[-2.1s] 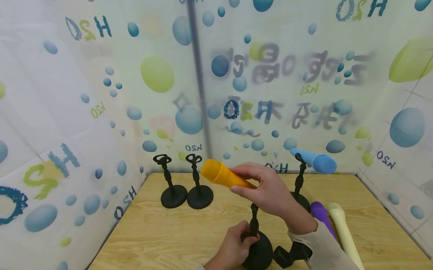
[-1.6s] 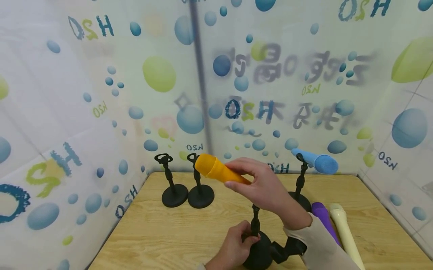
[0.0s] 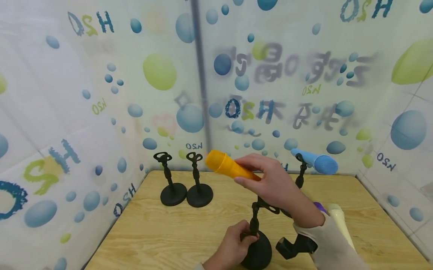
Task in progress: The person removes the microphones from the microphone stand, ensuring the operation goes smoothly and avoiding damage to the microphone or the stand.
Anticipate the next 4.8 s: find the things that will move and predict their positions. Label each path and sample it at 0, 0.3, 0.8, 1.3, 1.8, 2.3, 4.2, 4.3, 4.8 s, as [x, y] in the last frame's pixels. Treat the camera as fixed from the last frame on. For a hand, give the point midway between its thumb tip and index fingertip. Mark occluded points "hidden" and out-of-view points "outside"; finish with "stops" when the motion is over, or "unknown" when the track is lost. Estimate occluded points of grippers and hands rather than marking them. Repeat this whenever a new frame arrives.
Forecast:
orange microphone: [242, 173] [260, 176] [282, 182] [298, 203] [321, 220] [336, 223] [366, 241] [369, 241] [380, 241]
right hand: [231, 171] [247, 174] [269, 179] [286, 196] [309, 205] [327, 212] [367, 228] [363, 224] [320, 216]

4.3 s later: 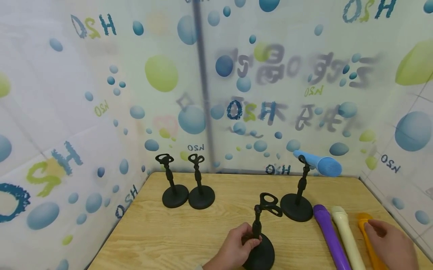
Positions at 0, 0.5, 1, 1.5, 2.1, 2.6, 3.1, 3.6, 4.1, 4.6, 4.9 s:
orange microphone: [374, 245] [392, 245] stops
right hand: [367, 226] [323, 218] [285, 221] [261, 223] [249, 223] stops

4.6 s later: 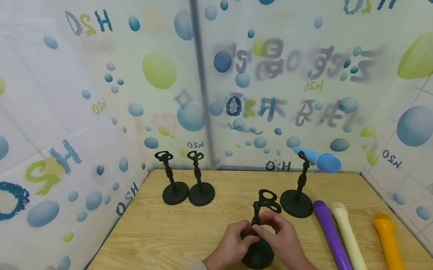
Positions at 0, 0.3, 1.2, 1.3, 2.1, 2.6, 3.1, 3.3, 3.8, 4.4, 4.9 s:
black microphone stand: [257, 233] [256, 235] [257, 236] [255, 236] [227, 223] [194, 211] [169, 207] [164, 207] stops
left hand: [257, 235] [257, 235] [257, 234] [256, 235] [226, 223] [193, 212] [166, 207] [161, 207] [154, 206] [173, 212] [215, 208]
right hand: [252, 220] [252, 220] [250, 220] [252, 221] [260, 220] [264, 220] [267, 221] [268, 220] [272, 221] [276, 222] [281, 223]

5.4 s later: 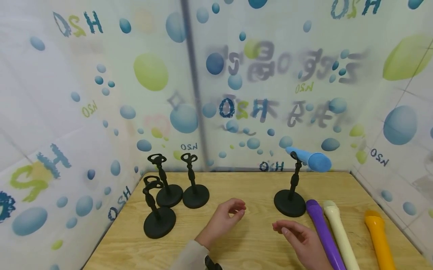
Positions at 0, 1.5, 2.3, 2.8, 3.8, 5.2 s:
blue microphone: [309, 158] [309, 158] [308, 158] [308, 161] [282, 172] [250, 192]
black microphone stand: [293, 187] [293, 187] [293, 187] [292, 190] [271, 201] [256, 231]
left hand: [242, 207] [287, 187] [293, 184] [291, 185] [270, 196] [255, 224]
right hand: [276, 224] [275, 227] [276, 228] [277, 228] [278, 228] [287, 218]

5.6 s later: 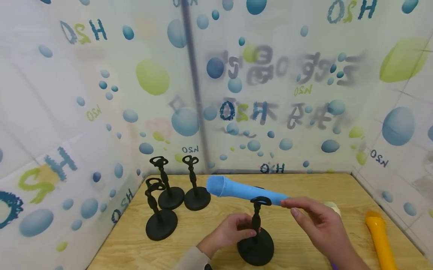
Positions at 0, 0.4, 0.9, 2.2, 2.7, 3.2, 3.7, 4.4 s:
blue microphone: [248, 193] [248, 193] [248, 192] [246, 190] [245, 189] [244, 189] [240, 188] [231, 186]
right hand: [285, 205] [276, 196] [261, 188] [239, 189] [237, 189] [236, 189] [232, 188] [223, 185]

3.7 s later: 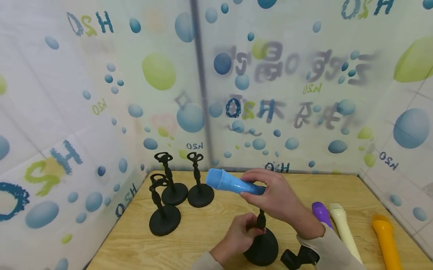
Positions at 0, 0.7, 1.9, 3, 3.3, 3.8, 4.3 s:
blue microphone: [246, 187] [236, 185] [232, 181] [219, 179] [213, 177] [215, 167] [228, 164]
right hand: [238, 188] [229, 184] [226, 181] [211, 180] [207, 177] [210, 168] [222, 164]

